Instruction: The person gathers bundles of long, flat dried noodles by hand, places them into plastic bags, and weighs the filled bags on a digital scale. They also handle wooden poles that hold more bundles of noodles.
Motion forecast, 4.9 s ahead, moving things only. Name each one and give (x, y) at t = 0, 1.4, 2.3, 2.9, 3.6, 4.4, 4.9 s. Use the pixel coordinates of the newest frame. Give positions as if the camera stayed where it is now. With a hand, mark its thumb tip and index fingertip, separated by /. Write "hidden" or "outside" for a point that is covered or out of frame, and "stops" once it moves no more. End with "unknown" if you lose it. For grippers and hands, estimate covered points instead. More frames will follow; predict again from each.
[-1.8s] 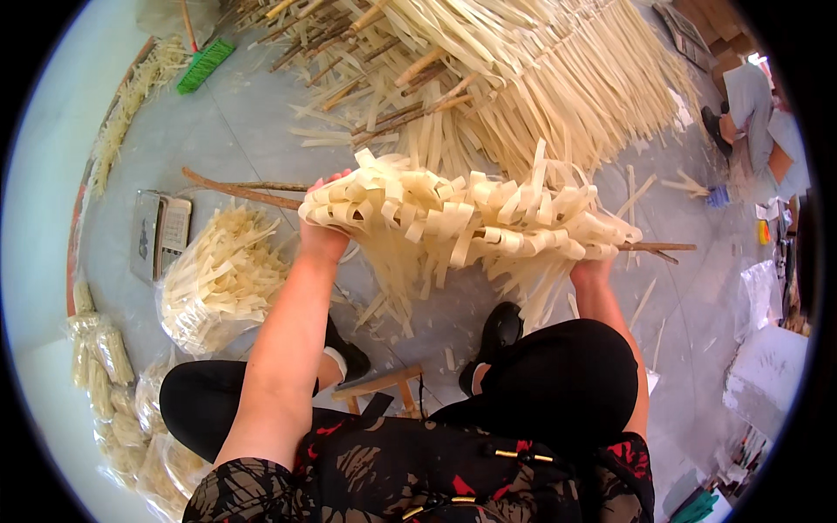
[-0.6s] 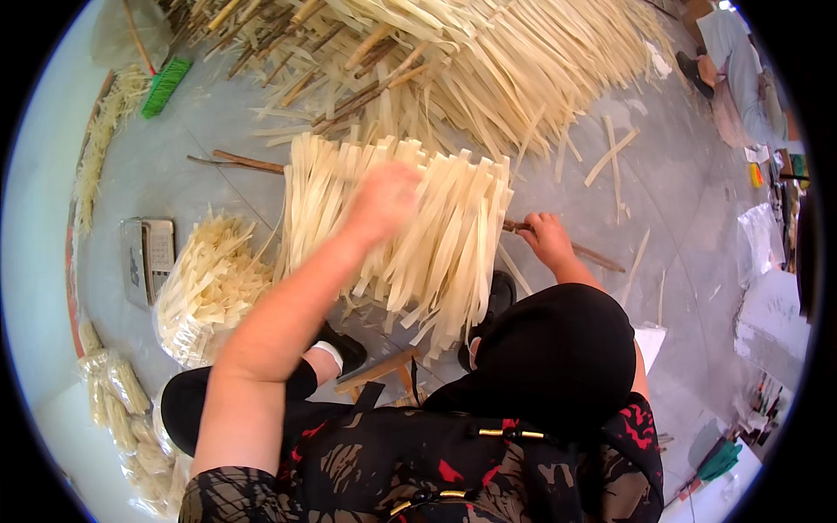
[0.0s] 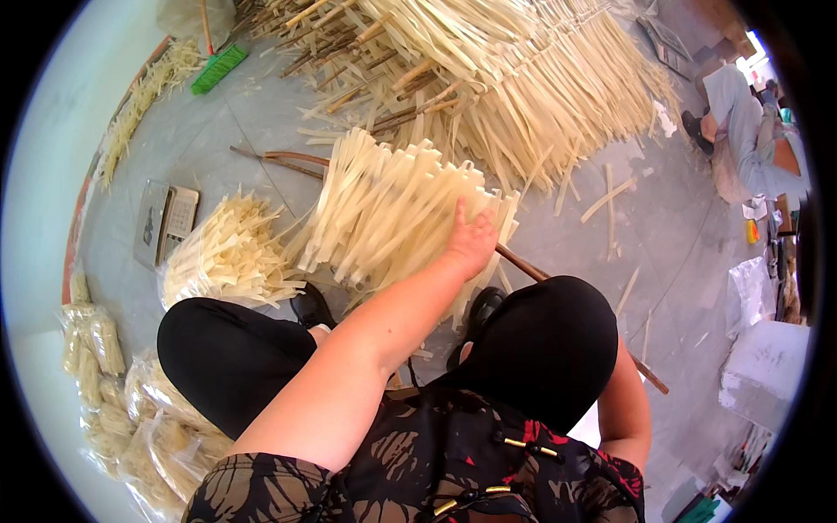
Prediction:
thick wooden pole: (523, 265) (485, 267) (633, 326) (563, 468) hidden hidden hidden
thin wooden pole: (288, 165) (288, 165) (288, 165) (288, 165) (511, 263) (503, 237) (553, 264)
left hand: (484, 244)/(487, 239) (439, 252)/(439, 243) (545, 245)/(552, 242) (398, 241)/(404, 234) (496, 283)/(505, 270) (468, 251)/(467, 241) (459, 249)/(464, 243)
right hand: (558, 299)/(560, 303) (610, 355)/(617, 353) (639, 353)/(647, 339) (543, 442)/(547, 431) (523, 279)/(529, 275) (648, 345)/(654, 345) (590, 305)/(593, 302)

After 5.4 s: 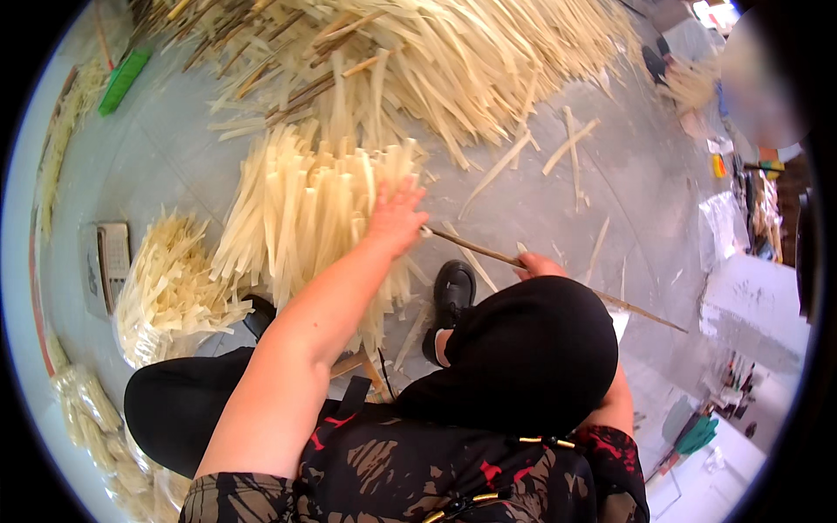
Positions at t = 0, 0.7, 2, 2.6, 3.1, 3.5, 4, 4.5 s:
thin wooden pole: (556, 276) (568, 416) (566, 455) hidden hidden hidden hidden hidden
left hand: (413, 230)/(420, 221) (327, 236)/(338, 218) (582, 262)/(584, 234) unknown
right hand: (536, 275)/(537, 268) (568, 416)/(565, 413) (510, 438)/(511, 435) (510, 360)/(531, 349) (473, 346)/(489, 341) (521, 336)/(524, 338) (522, 239)/(523, 236) (529, 181)/(526, 168)

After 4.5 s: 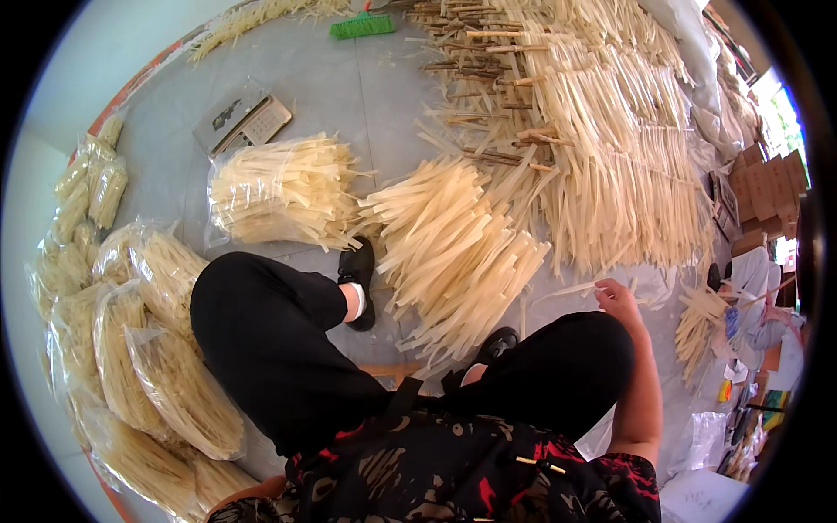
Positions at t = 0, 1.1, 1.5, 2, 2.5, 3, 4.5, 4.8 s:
large bundle of flat dried noodles: (455, 255) (455, 255) (455, 255) (455, 255) (455, 255) (455, 255) (494, 258) (494, 268)
left hand: (333, 380)/(336, 377) (336, 376)/(342, 375) (333, 379)/(339, 380) (284, 421)/(288, 422) (396, 186)/(401, 178) (411, 180)/(400, 167) (443, 244)/(438, 249) (443, 240)/(442, 250)
right hand: (597, 294)/(598, 287) (564, 265)/(566, 260) (570, 264)/(570, 258) (595, 237)/(606, 213) (614, 248)/(616, 246) (495, 289)/(498, 297) (458, 264)/(481, 249) (446, 259)/(466, 247)

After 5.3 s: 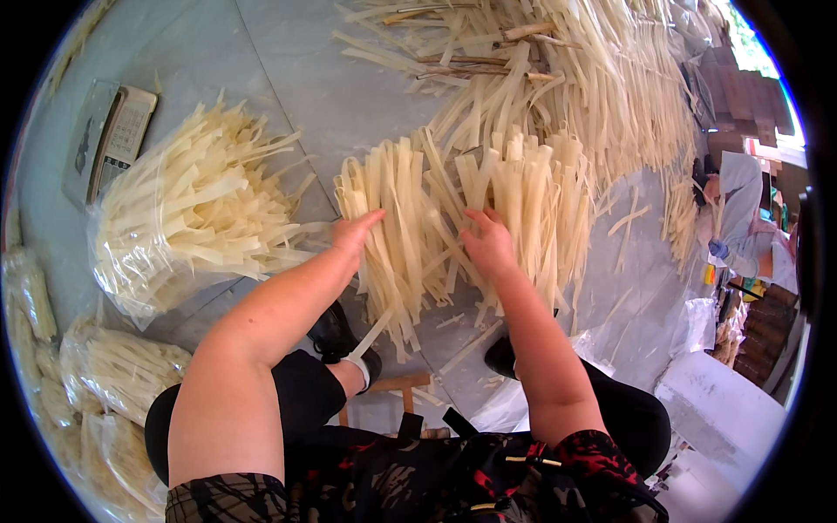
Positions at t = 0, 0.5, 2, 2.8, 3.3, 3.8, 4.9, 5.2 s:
handful of flat dried noodles: (390, 235) (396, 247) (598, 349) hidden hidden (198, 177) (435, 402) (387, 264)
left hand: (383, 211)/(378, 213) (403, 209)/(401, 208) (698, 391)/(677, 236) unknown
right hand: (462, 228)/(468, 206) (406, 230)/(406, 210) (641, 367)/(693, 187) unknown

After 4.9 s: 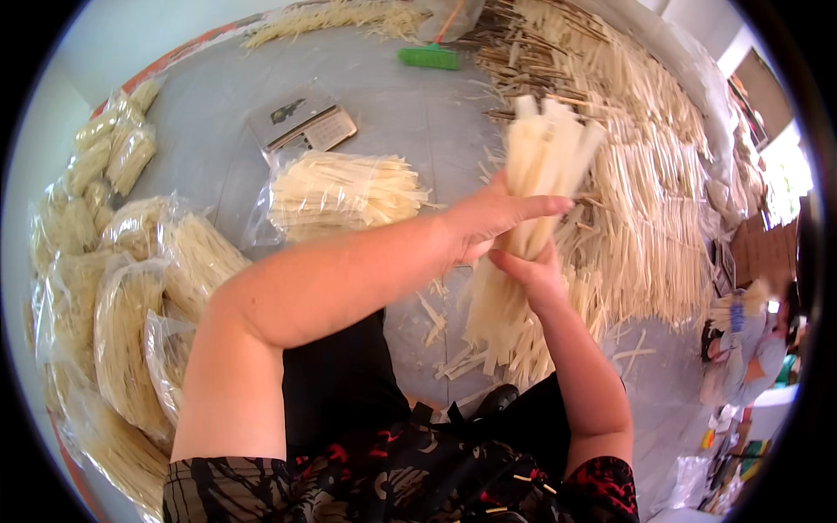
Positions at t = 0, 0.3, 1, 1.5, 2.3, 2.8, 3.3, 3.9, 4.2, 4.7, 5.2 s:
handful of flat dried noodles: (530, 222) (511, 223) (396, 207) (403, 214) (363, 202) (338, 196) hidden hidden hidden hidden hidden
open clear plastic bag of noodles: (343, 194) (343, 194) (328, 190) (324, 189) (324, 199) (323, 208) (334, 213) (401, 218) (426, 233) stops
digital scale: (303, 123) (303, 123) (303, 123) (303, 123) (303, 123) (303, 123) (303, 123) (303, 123) (303, 126) (306, 135) (328, 204)
left hand: (564, 203)/(547, 174) (460, 163)/(456, 171) (334, 195)/(338, 198) (352, 199)/(347, 200) (353, 210)/(352, 205) (367, 207)/(363, 202) (270, 199)/(267, 196) (323, 189)/(314, 192) (309, 144)/(299, 131) (304, 150)/(302, 136) (351, 232)/(342, 226)
right hand: (497, 252)/(518, 213) (495, 230)/(502, 210) (428, 233)/(400, 195) (439, 222)/(398, 198) (367, 221)/(349, 179) (371, 218)/(372, 194) (359, 217)/(366, 214) (464, 205)/(466, 211) (494, 237)/(496, 243) (486, 228)/(485, 238) (495, 205)/(491, 213)

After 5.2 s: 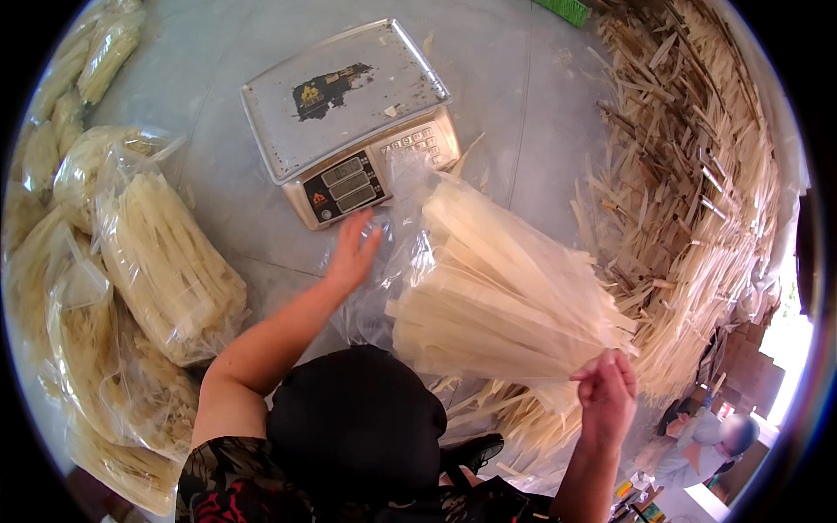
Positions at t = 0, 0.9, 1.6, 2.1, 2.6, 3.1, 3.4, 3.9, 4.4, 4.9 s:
handful of flat dried noodles: hidden hidden hidden hidden hidden (517, 354) (515, 353) (494, 360) (556, 374) (553, 463)
open clear plastic bag of noodles: (497, 288) (472, 153) (354, 78) stops
left hand: (377, 235)/(365, 212) (292, 187)/(342, 164) (244, 180)/(246, 177) (350, 292)/(354, 281) (374, 329)/(380, 320) (451, 328)/(454, 318) (523, 339)/(503, 317) (521, 347)/(503, 327) (593, 382)/(589, 343) (612, 441)/(609, 414)
right hand: (610, 354)/(599, 365) (797, 262)/(780, 160) (461, 54)/(441, 37) (534, 356)/(553, 344) (518, 366)/(554, 366) (537, 359)/(558, 358) (533, 349)/(551, 347) (499, 350)/(512, 335) (557, 365)/(589, 339) (536, 484)/(593, 418)

